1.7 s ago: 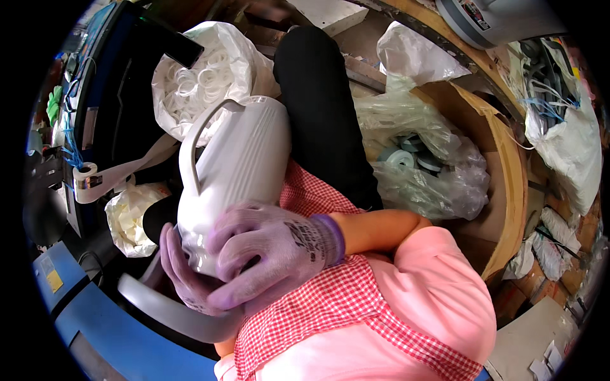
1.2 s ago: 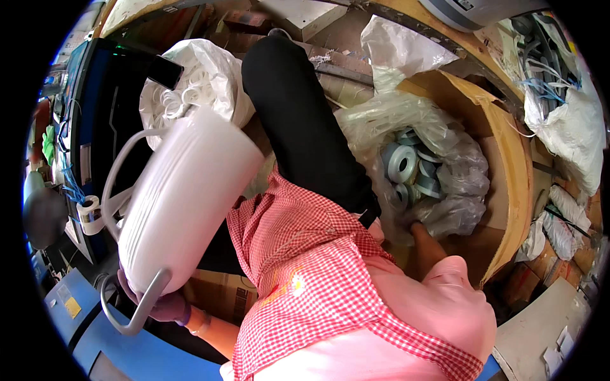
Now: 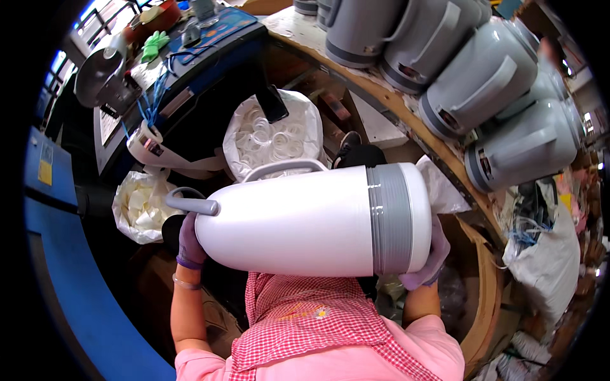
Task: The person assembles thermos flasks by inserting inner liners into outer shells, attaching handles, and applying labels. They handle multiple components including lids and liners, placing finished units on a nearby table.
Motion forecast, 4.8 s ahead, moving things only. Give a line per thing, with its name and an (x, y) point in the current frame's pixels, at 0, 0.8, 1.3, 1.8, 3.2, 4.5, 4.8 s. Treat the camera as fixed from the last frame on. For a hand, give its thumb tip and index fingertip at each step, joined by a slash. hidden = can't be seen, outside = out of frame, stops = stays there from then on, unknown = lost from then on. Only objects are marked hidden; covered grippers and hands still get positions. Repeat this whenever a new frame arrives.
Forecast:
grey thermos flask shell: (291, 224) (232, 200) (240, 285) (261, 281) (458, 73) hidden (445, 59)
grey thermos flask shell: hidden hidden hidden hidden hidden (228, 346) (167, 300)
round grey flask base cap: (398, 219) (347, 181) (345, 271) hidden (412, 120) hidden (408, 102)
left hand: (214, 223)/(209, 204) (144, 223)/(146, 202) (132, 330)/(88, 274) (149, 325)/(111, 337) (169, 266)/(159, 241) (203, 329)/(209, 328) (176, 319)/(176, 300)
right hand: (394, 273)/(413, 218) (357, 256)/(362, 189) (306, 203)/(315, 198) (310, 272)/(310, 246) (466, 108)/(484, 113) (338, 155)/(334, 141) (266, 198)/(259, 185)

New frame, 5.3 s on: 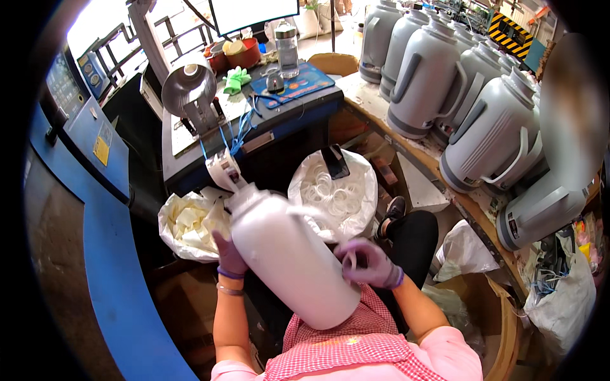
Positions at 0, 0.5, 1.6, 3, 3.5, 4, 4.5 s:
grey thermos flask shell: (291, 259) (333, 272) (260, 259) (305, 247) (286, 247) (282, 245) (278, 241)
white plastic neck ring: hidden hidden hidden (338, 238) (309, 255) stops
left hand: (215, 231)/(251, 214) (323, 257)/(339, 206) (238, 287)/(223, 232) (324, 262)/(296, 225) (332, 262)/(305, 229) (329, 261)/(303, 225) (324, 264)/(303, 228)
right hand: (347, 277)/(341, 250) (337, 251)/(332, 231) (333, 198)/(339, 193) (353, 267)/(343, 251) (320, 266)/(310, 251) (321, 272)/(307, 247) (321, 266)/(308, 252)

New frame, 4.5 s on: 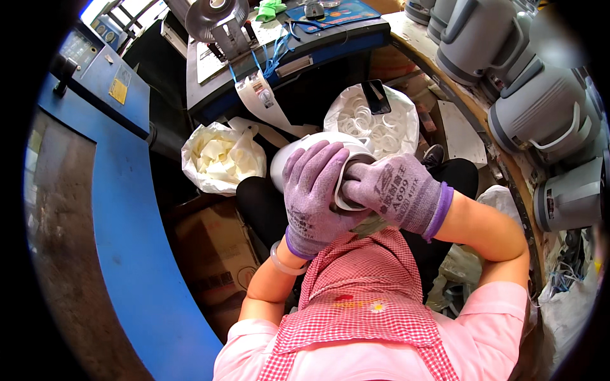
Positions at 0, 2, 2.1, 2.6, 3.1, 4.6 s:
grey thermos flask shell: (315, 167) (368, 163) (355, 163) (350, 184) (349, 186) (325, 182)
small printed sticker label: hidden hidden hidden (270, 94) (387, 128) (414, 143)
left hand: (365, 198)/(348, 151) (325, 234)/(284, 174) (334, 245)/(299, 189) (342, 246)/(311, 212) (337, 246)/(307, 215) (227, 195)/(222, 177)
right hand: (361, 201)/(347, 183) (432, 111)/(424, 108) (401, 93)/(399, 87) (266, 89)/(265, 83) (399, 130)/(399, 133) (403, 138)/(391, 112)

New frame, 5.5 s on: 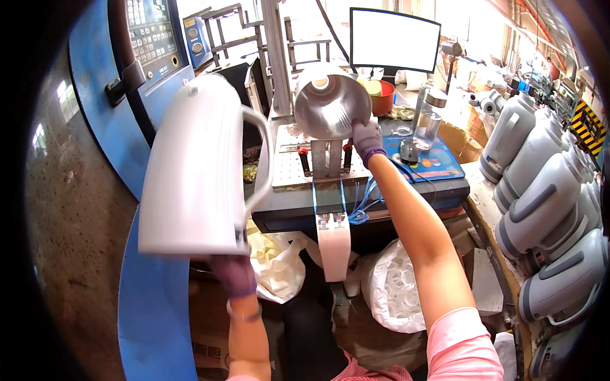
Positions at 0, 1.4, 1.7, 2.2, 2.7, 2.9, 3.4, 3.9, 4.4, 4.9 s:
grey thermos flask shell: (195, 171) (384, 378) (387, 365) (428, 377) outside outside outside outside outside outside
grey U-shaped carry handle: hidden hidden hidden hidden outside (407, 370) (403, 311) (410, 317) (447, 342) (474, 327)
left hand: (222, 237)/(222, 228) (355, 353)/(368, 302) (370, 331)/(370, 285) outside/(431, 354) outside outside/(334, 351) outside outside outside outside/(404, 364)

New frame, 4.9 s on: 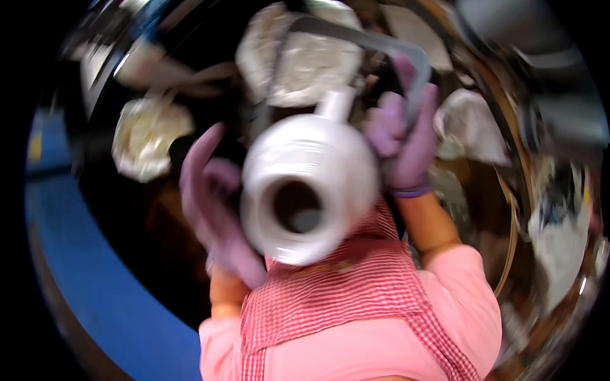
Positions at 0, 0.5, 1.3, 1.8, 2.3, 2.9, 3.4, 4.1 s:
grey thermos flask shell: (310, 186) (239, 125) (253, 97) (147, 105) (173, 132) (240, 143) (288, 131) (314, 117)
round grey flask base cap: hidden hidden (439, 240) (341, 191) (328, 180) (376, 70) (451, 111) (437, 99)
grey U-shaped carry handle: (357, 36) (120, 227) (119, 169) (107, 229) (129, 253) (145, 236) (146, 189) (165, 161)
left hand: (288, 189)/(250, 137) (125, 182)/(113, 150) (150, 141)/(144, 119) (134, 176)/(101, 183) (134, 218)/(127, 211) (139, 213)/(149, 187) (158, 175)/(170, 153) (192, 160)/(189, 132)
right hand: (422, 100)/(375, 76) (441, 199)/(437, 200) (446, 223)/(453, 216) (383, 164)/(379, 162) (351, 148)/(325, 136) (397, 118)/(399, 66) (411, 186)/(448, 120) (423, 199)/(465, 116)

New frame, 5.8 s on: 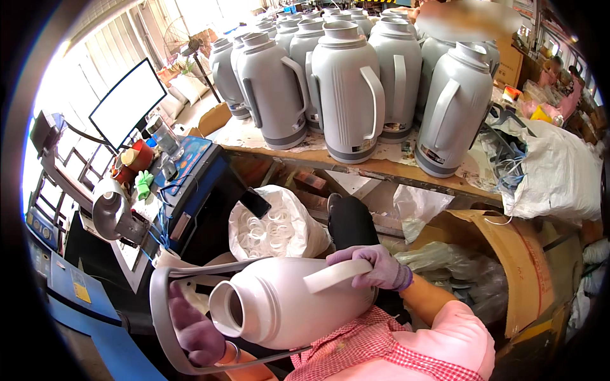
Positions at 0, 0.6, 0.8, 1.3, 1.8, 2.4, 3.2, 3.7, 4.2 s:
grey thermos flask shell: (347, 93) (347, 93) (347, 93) (347, 93) (346, 90) (378, 78) (319, 77) hidden hidden
grey thermos flask shell: (295, 300) (311, 321) (307, 299) (496, 169) (490, 150) (474, 129) (387, 100) hidden hidden
round grey flask base cap: (350, 153) (350, 153) (350, 153) (350, 153) (352, 155) (376, 136) hidden hidden hidden
round grey flask base cap: hidden hidden hidden (427, 221) (459, 201) (441, 176) (374, 153) hidden hidden
grey U-shaped carry handle: (162, 319) (176, 351) (172, 330) (424, 191) (459, 138) hidden hidden hidden hidden
left hand: (185, 356)/(178, 313) (200, 337)/(151, 336) (173, 330)/(186, 345) (314, 248)/(285, 210) (354, 154)/(325, 126) (395, 142)/(371, 112) (228, 286)/(228, 269) outside outside
right hand: (351, 284)/(361, 276) (356, 296)/(367, 279) (381, 264)/(375, 254) (524, 219)/(521, 202) (467, 203)/(481, 202) (458, 176)/(466, 189) (393, 142)/(405, 129) (356, 173)/(359, 159) (285, 247)/(274, 240)

